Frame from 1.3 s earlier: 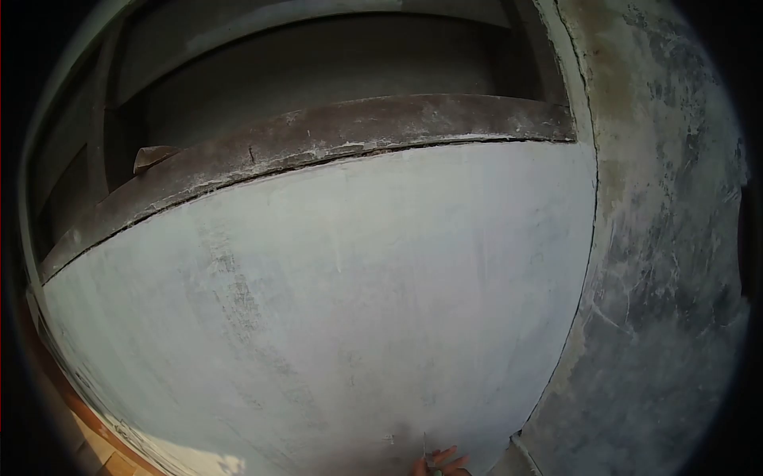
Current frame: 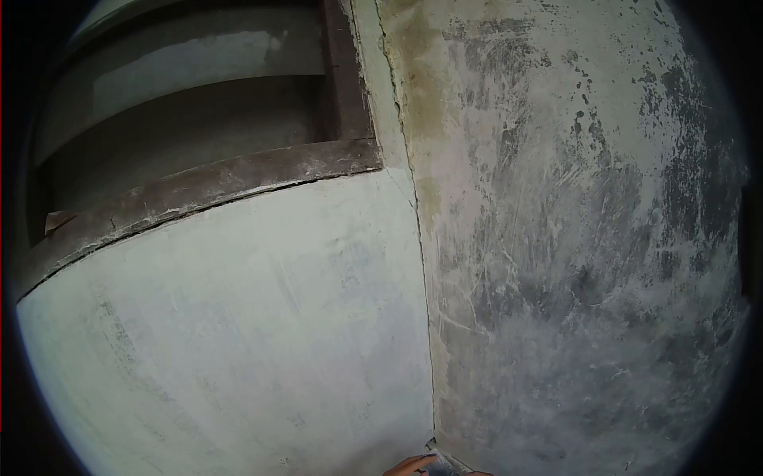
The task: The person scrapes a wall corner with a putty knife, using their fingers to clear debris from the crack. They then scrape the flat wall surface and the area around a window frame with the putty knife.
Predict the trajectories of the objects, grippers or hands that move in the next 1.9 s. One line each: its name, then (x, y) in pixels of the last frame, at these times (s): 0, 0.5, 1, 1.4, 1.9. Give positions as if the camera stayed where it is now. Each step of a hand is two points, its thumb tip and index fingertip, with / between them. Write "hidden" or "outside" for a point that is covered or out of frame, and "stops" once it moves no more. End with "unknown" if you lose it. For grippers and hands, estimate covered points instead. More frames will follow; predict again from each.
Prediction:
putty knife with green handle: (440, 470) (447, 465) (461, 448) (473, 451) (474, 453)
left hand: outside/(434, 456) outside/(400, 457) outside/(410, 453) outside/(394, 464) outside
right hand: outside/(467, 475) outside/(461, 465) (478, 461)/(474, 444) (489, 466)/(486, 446) (491, 467)/(488, 447)

